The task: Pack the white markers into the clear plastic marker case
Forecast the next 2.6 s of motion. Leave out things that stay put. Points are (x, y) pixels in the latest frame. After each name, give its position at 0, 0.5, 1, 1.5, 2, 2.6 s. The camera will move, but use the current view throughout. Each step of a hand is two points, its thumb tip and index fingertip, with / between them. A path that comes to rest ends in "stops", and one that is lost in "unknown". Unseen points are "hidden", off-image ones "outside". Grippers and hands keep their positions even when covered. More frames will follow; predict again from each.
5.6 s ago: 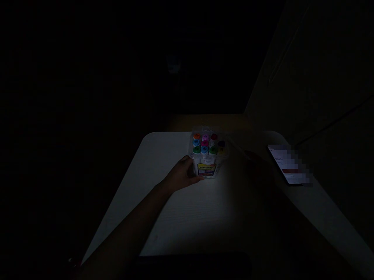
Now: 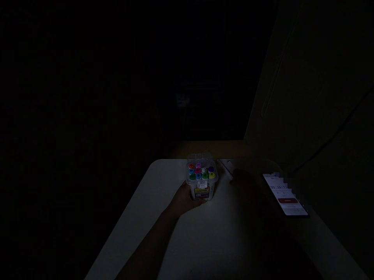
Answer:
white marker with dark blue cap: hidden (211, 170) (210, 171) (210, 172) (222, 164) (222, 167)
right hand: (227, 176)/(230, 170) (226, 166)/(228, 161) (214, 170)/(205, 168) (211, 168)/(201, 165) (241, 158)/(231, 153) (249, 166)/(247, 166)

